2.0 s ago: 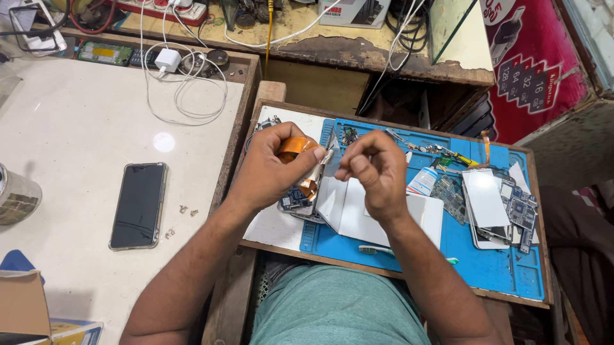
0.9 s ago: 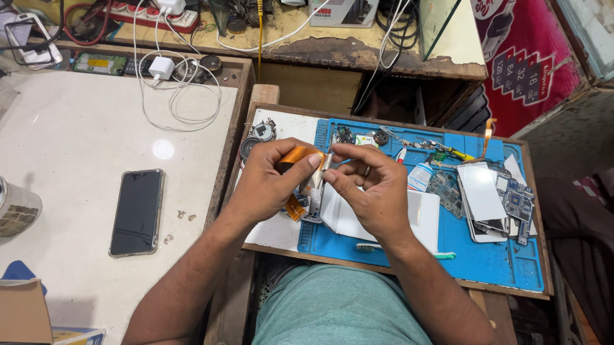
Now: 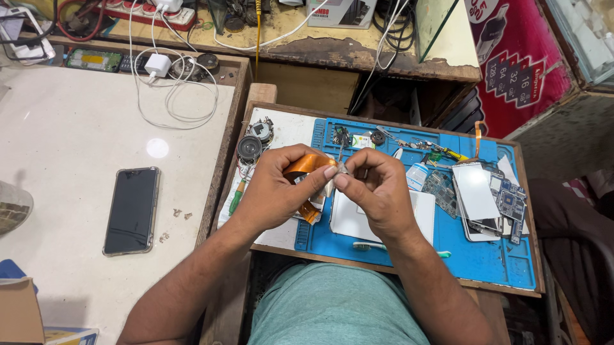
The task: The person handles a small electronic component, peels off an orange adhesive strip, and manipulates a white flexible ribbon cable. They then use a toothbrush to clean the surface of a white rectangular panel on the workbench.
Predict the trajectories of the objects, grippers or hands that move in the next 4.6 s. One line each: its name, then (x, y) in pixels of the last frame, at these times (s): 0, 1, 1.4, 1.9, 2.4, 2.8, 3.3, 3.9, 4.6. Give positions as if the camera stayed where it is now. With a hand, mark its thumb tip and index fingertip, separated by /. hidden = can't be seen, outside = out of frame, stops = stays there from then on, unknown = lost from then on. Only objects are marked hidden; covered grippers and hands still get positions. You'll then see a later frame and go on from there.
small thin ribbon strip with silver foil: (341, 168) (336, 164) (336, 158) (335, 152) (339, 148) (352, 138) (371, 153) (368, 155) (343, 163)
left hand: (331, 172)/(332, 168) (321, 161)/(323, 169) (322, 160)/(320, 167) (317, 158)/(324, 155) (318, 159)/(322, 158) (315, 158)/(323, 154) (307, 150)/(312, 151) (313, 163)/(308, 127) (324, 175)/(327, 159)
right hand: (338, 179)/(343, 178) (350, 160)/(346, 169) (344, 156)/(344, 161) (334, 156)/(338, 154) (338, 152)/(339, 155) (355, 139)/(355, 140) (373, 155)/(368, 147) (366, 160)/(363, 155) (346, 164)/(339, 165)

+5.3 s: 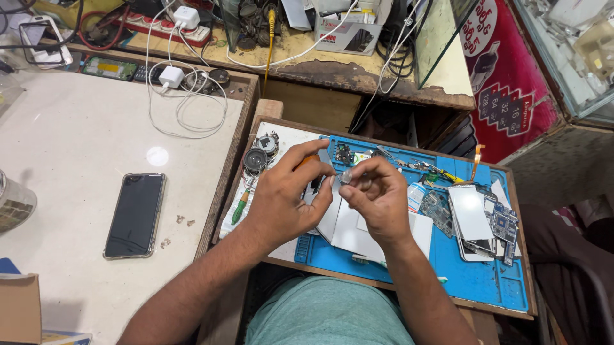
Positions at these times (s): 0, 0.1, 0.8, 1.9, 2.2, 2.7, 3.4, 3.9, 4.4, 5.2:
small thin ribbon strip with silver foil: (345, 178) (346, 179) (339, 184) (352, 185) (350, 190) (350, 188) (352, 184) (359, 177) (349, 180) (341, 186)
left hand: (329, 183)/(329, 173) (328, 183)/(329, 174) (329, 187)/(331, 177) (326, 188)/(330, 177) (335, 192)/(336, 181) stops
right hand: (345, 190)/(352, 175) (342, 192)/(359, 168) (343, 183)/(342, 177) (356, 187)/(358, 182) (351, 190)/(356, 185) (360, 189)/(363, 181) (355, 193)/(350, 192) (362, 180)/(357, 182) (347, 188)/(344, 186) (337, 192)/(340, 187)

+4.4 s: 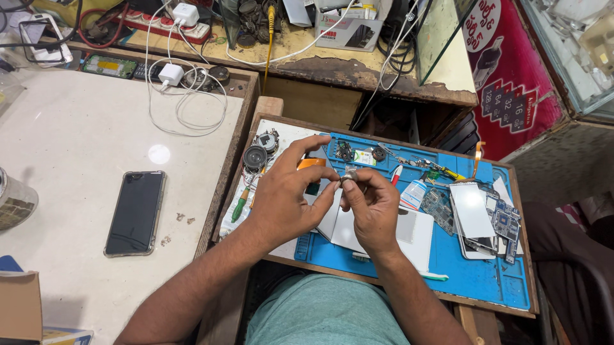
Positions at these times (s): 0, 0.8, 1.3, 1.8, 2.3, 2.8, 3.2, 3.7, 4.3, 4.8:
left hand: (333, 189)/(332, 179) (333, 188)/(330, 180) (330, 187)/(328, 180) (333, 189)/(328, 177) (329, 190)/(327, 181) (324, 184)/(327, 177) (330, 187)/(330, 172) (327, 187)/(327, 181) (321, 184)/(324, 179) (322, 179)/(322, 177)
right hand: (346, 185)/(343, 182) (335, 188)/(338, 183) (334, 187)/(335, 183) (343, 185)/(338, 184) (347, 182)/(338, 185) (343, 179)/(339, 180) (347, 177)/(341, 180) (350, 177)/(345, 181) (371, 167)/(359, 171) (371, 170)/(363, 176)

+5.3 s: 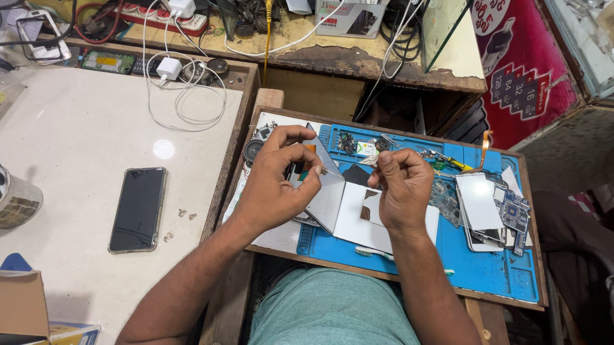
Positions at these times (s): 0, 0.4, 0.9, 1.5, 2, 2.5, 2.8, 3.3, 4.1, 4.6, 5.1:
display panel with orange flex cable: (325, 185) (325, 185) (323, 183) (323, 185) (323, 185) (322, 185) (322, 184) (323, 185) (328, 191) (330, 189) (307, 180)
small thin ribbon strip with silver foil: (372, 159) (362, 165) (333, 171) (333, 171) (334, 172) (333, 178) (335, 176) (331, 175) (376, 174) (356, 173) (348, 179)
left hand: (316, 172)/(316, 171) (320, 169)/(319, 167) (318, 172)/(317, 169) (322, 174)/(322, 168) (325, 179)/(325, 172) (323, 183)/(320, 179) (321, 185)/(321, 179) (322, 184)/(319, 177) (329, 207)/(347, 146) (322, 201)/(338, 142) (263, 146)/(282, 92)
right hand: (386, 155)/(381, 166) (379, 159)/(378, 167) (330, 188)/(339, 170) (342, 175)/(341, 171) (341, 176)/(339, 174) (341, 178)/(340, 180) (343, 175)/(343, 176) (342, 175)/(338, 175) (394, 153)/(381, 172) (365, 168)/(365, 169) (352, 176)/(351, 173)

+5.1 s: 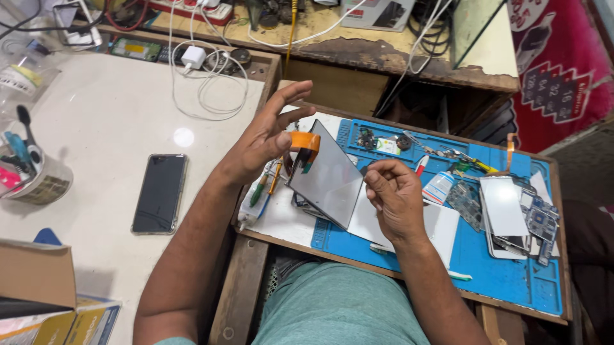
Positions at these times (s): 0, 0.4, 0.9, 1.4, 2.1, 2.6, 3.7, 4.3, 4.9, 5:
display panel with orange flex cable: (327, 176) (313, 176) (312, 176) (310, 179) (309, 181) (305, 180) (299, 185) stops
small thin ribbon strip with silver foil: (367, 176) (362, 180) (360, 178) (358, 178) (358, 178) (359, 179) (368, 182) (354, 178) (359, 173) (360, 175)
left hand: (285, 140)/(304, 86) (277, 113)/(297, 91) (274, 158)/(301, 104) (300, 165)/(312, 125) (303, 139)/(294, 113) (306, 173)/(292, 106) (336, 163)/(338, 138) (342, 173)/(340, 166) (351, 174)/(349, 170) (352, 176)/(349, 171)
right hand: (372, 174)/(371, 171) (364, 176)/(365, 178) (363, 177)/(361, 179) (360, 178)/(360, 179) (361, 177)/(360, 179) (360, 178)/(360, 178) (406, 160)/(360, 158) (387, 166)/(349, 164) (373, 171)/(367, 167) (375, 169)/(369, 171)

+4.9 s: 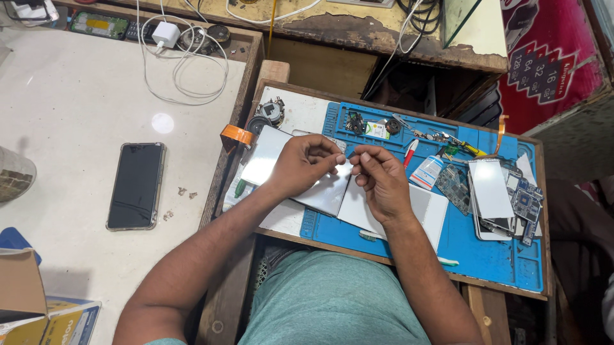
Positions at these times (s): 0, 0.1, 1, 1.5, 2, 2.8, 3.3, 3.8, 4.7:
left hand: (341, 159)/(339, 156) (343, 162)/(339, 157) (343, 164)/(339, 160) (342, 162)/(338, 159) (342, 167)/(341, 163) (341, 171)/(343, 162) (337, 167)/(341, 161) stops
right hand: (364, 157)/(357, 152) (366, 154)/(360, 157) (368, 155)/(362, 161) (374, 150)/(365, 159) (353, 163)/(350, 161) (354, 164)/(343, 160) (351, 166)/(349, 164) (347, 173)/(346, 159) (345, 169)/(343, 170)

